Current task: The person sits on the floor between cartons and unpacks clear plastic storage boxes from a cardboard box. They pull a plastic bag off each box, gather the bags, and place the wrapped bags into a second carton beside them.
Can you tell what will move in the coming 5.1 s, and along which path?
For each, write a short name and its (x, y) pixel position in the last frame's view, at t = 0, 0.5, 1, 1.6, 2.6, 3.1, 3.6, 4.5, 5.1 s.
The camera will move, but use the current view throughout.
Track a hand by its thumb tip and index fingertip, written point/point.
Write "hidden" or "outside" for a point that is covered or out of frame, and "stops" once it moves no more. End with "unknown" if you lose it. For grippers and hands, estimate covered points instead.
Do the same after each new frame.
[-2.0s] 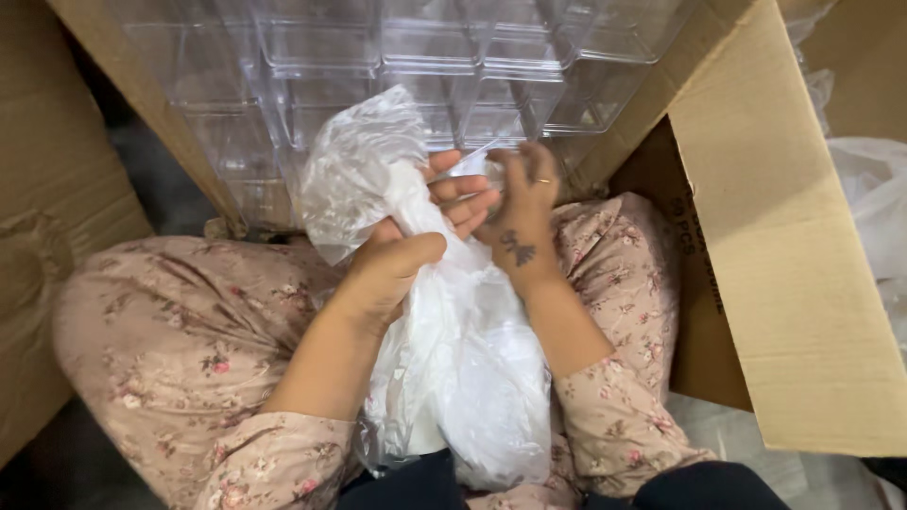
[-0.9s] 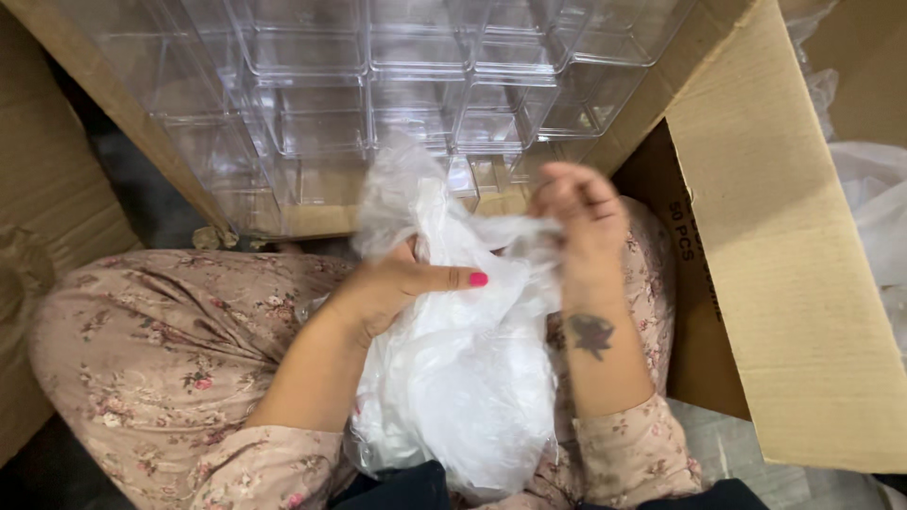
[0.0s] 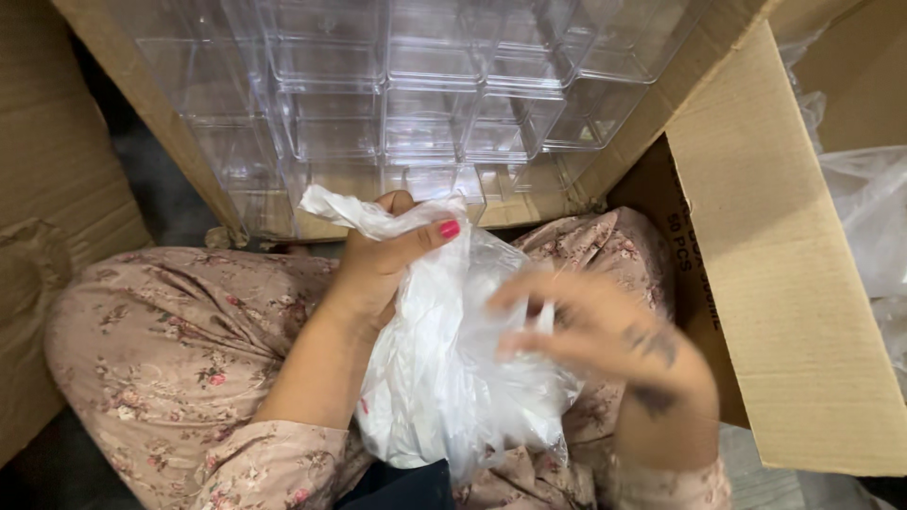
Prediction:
bunch of white plastic bags: (425, 333) (428, 329) (434, 343) (437, 345) (444, 337) (452, 357) (446, 347) (451, 332) (442, 354)
clear plastic bag: (517, 347) (521, 326) (524, 329) (527, 324) (549, 290) (585, 281) (492, 278) (578, 213) (558, 264)
left hand: (447, 228)/(423, 221) (407, 194)/(409, 190) (436, 228)/(411, 228) (430, 210)/(404, 243) (409, 193)/(421, 216) (457, 263)/(464, 237) (394, 228)/(389, 219) (434, 216)/(442, 197) (440, 223)/(433, 208)
right hand: (501, 349)/(488, 314) (491, 224)/(484, 216) (488, 226)/(489, 194) (543, 196)/(516, 242) (566, 220)/(565, 193) (515, 187)/(512, 179) (482, 198)/(474, 183) (499, 202)/(490, 202) (509, 209)/(494, 222)

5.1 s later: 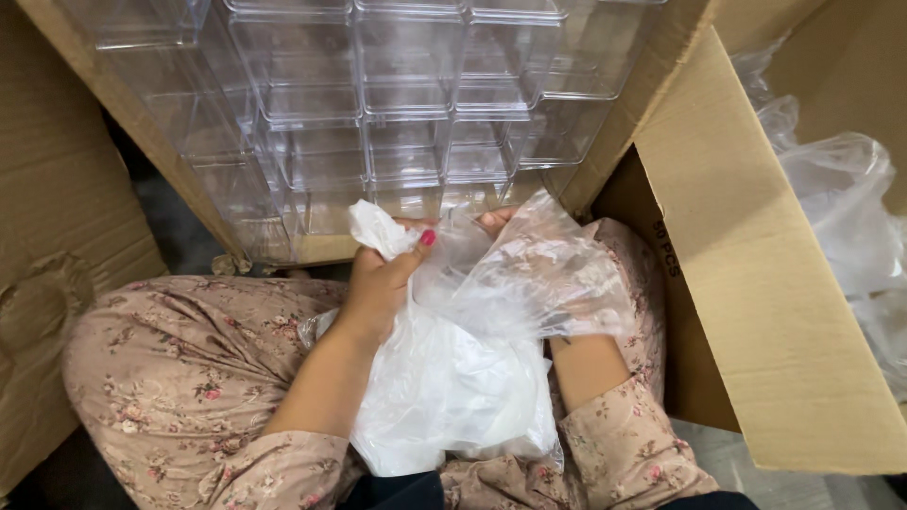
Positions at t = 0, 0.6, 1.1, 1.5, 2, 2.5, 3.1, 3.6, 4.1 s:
bunch of white plastic bags: (432, 368) (438, 358) (451, 355) (425, 331) (397, 244) (319, 197) outside (518, 139) (419, 189)
clear plastic bag: (539, 276) (574, 233) (818, 152) (812, 122) (812, 122) (812, 122) (812, 122) (812, 122) hidden
clear plastic bag: hidden hidden hidden (448, 293) (429, 230) (447, 147) hidden (629, 50) (762, 205)
left hand: (428, 241)/(422, 228) (418, 244)/(420, 221) (436, 255)/(429, 237) (431, 248)/(416, 234) (420, 220)/(415, 204) (391, 179)/(388, 178) outside (529, 101)/(546, 69) (455, 155)/(456, 155)
right hand: (494, 226)/(481, 239) (717, 174)/(688, 193) (849, 184)/(851, 182) (426, 227)/(426, 207) (445, 225)/(445, 217) (555, 93)/(532, 144) unknown

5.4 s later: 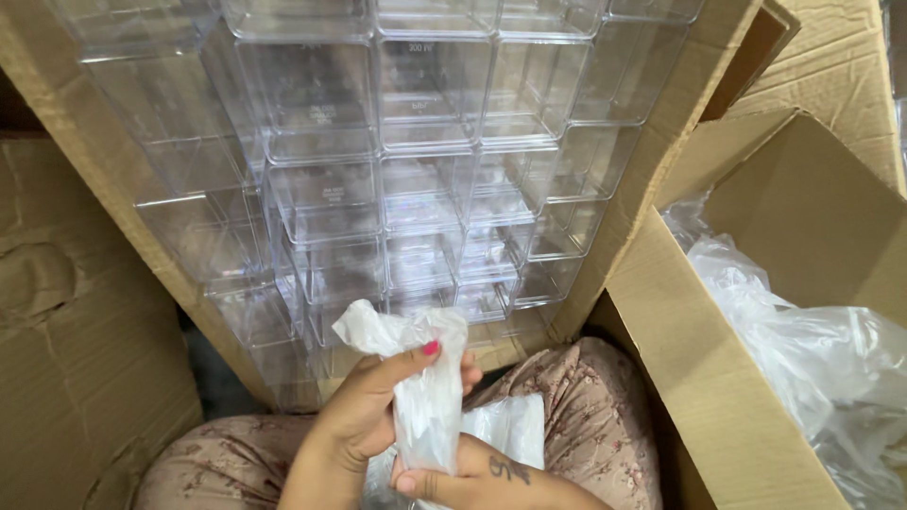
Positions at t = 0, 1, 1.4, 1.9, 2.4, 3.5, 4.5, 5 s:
bunch of white plastic bags: (425, 390) (445, 420) (444, 440) (438, 434) (412, 424) (360, 94) (499, 205) (466, 176)
clear plastic bag: hidden (484, 393) (479, 430) (484, 427) (481, 405) outside (482, 95) (532, 124)
left hand: (430, 353)/(453, 344) (432, 349)/(422, 341) (454, 372)/(457, 342) (452, 370)/(453, 364) (379, 357)/(381, 347) outside (402, 38)/(443, 51) (422, 89)/(433, 78)
right hand: (412, 488)/(394, 452) (507, 367)/(514, 365) (474, 366)/(475, 341) (497, 352)/(483, 365) (559, 312)/(541, 352) outside outside outside

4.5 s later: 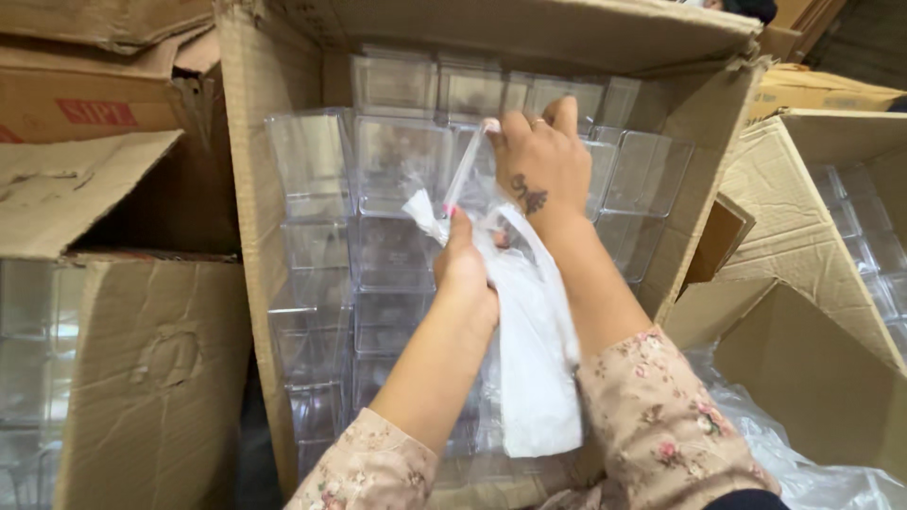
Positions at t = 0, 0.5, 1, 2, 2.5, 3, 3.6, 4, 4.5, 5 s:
bunch of white plastic bags: (524, 340) (500, 314) (502, 442) (486, 482) (471, 493) (482, 492) (523, 428) (507, 413) (516, 440) outside
clear plastic bag: (517, 262) (549, 293) (574, 426) (768, 433) stops
clear plastic bag: hidden hidden hidden hidden (513, 452) (516, 464) (515, 346) (510, 356) (544, 414) (614, 473)
left hand: (458, 212)/(486, 220) (472, 250)/(480, 242) (517, 381)/(522, 369) (490, 413)/(485, 385) (484, 407)/(461, 397) (494, 397)/(506, 404) (462, 304)/(503, 311) (449, 302)/(474, 298) (491, 377)/(491, 331) (559, 458)/(563, 463)
right hand: (486, 131)/(503, 125) (582, 204)/(571, 208) (599, 375)/(577, 370) (549, 408)/(583, 347) (521, 445)/(529, 360) (526, 401)/(511, 414) (481, 241)/(507, 214) (498, 257)/(511, 235) (569, 327)/(535, 312) (587, 354)/(576, 349)

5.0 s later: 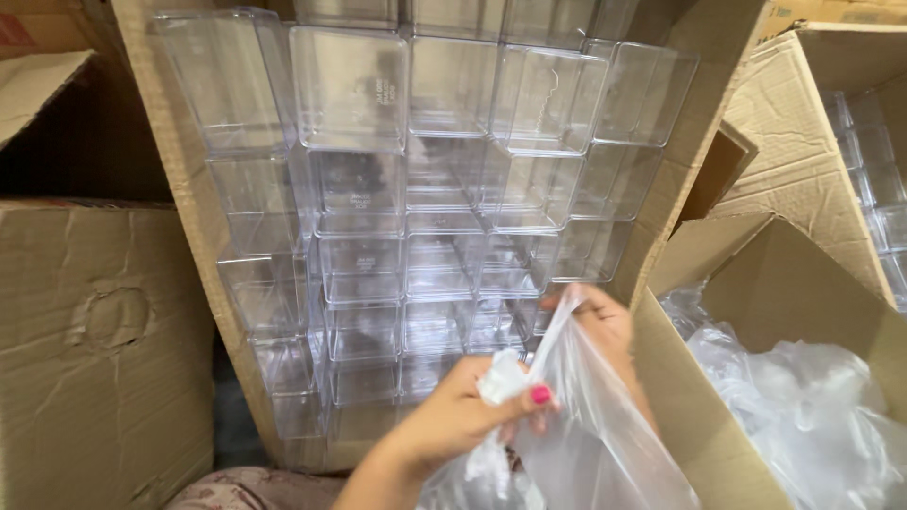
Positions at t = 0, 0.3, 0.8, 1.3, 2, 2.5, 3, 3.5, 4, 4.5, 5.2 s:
bunch of white plastic bags: (489, 453) (482, 416) (469, 419) (447, 424) (449, 423) (455, 437) (427, 432) (404, 434) (469, 415) (417, 399) (443, 438)
clear plastic bag: (595, 418) (717, 308) (761, 373) stops
clear plastic bag: hidden hidden hidden (471, 417) (476, 415) (485, 407) (443, 431) (440, 398) (452, 338) (444, 369) (471, 435)
left hand: (542, 400)/(546, 404) (465, 352)/(472, 309) (469, 333)/(456, 318) (441, 340)/(429, 332) (471, 347)/(467, 343) (414, 329)/(438, 359) (402, 357)/(410, 360) (375, 375)/(358, 390) (418, 329)/(440, 325) (417, 333)/(416, 320) (451, 345)/(454, 344)
right hand: (574, 296)/(563, 291) (858, 324)/(835, 320) (634, 335)/(676, 324) (479, 371)/(505, 303) (501, 352)/(497, 371) (545, 315)/(515, 353) (451, 397)/(462, 379) (549, 330)/(542, 383) (476, 273)/(477, 234) (503, 331)/(496, 315) (501, 373)/(489, 396)

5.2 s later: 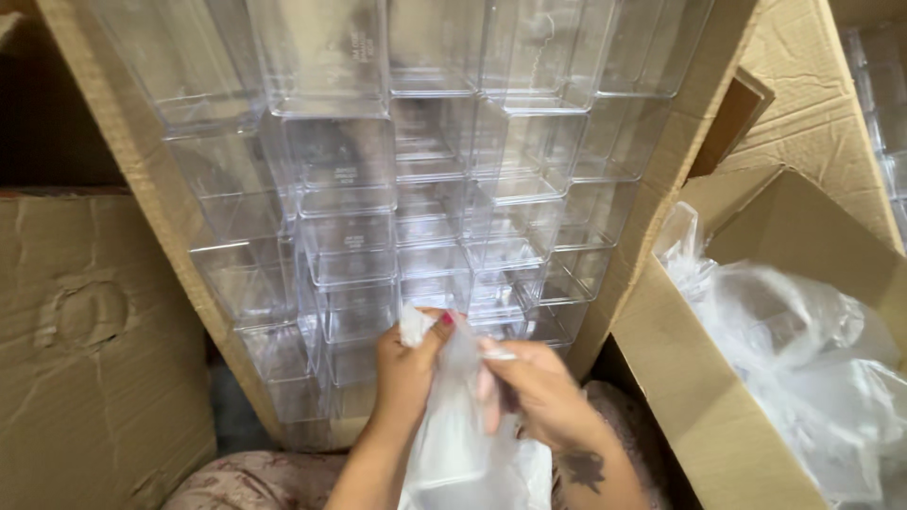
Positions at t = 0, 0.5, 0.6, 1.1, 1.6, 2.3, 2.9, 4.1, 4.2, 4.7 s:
bunch of white plastic bags: (446, 411) (472, 411) (473, 407) (446, 436) (450, 419) (440, 428) (469, 440) (437, 468) stops
clear plastic bag: (475, 411) (834, 315) (851, 351) (794, 371) (794, 371) (794, 371) (794, 371) (794, 371) hidden hidden
clear plastic bag: hidden hidden hidden (473, 412) (475, 402) (470, 390) (455, 385) (554, 343) (700, 294) (830, 392)
left hand: (450, 317)/(453, 316) (424, 337)/(432, 297) (432, 326)/(436, 308) (476, 376)/(465, 345) (458, 339)/(457, 340) (397, 349)/(396, 344) (404, 345)/(432, 333) (425, 367)/(425, 360) (428, 372)/(428, 359) (442, 382)/(434, 357)
right hand: (502, 344)/(491, 366) (903, 385)/(887, 356) (847, 374)/(820, 350) (485, 356)/(485, 331) (496, 351)/(488, 357) (520, 308)/(517, 303) (437, 309)/(449, 303) (685, 323)/(664, 339) (875, 378)/(839, 383) outside

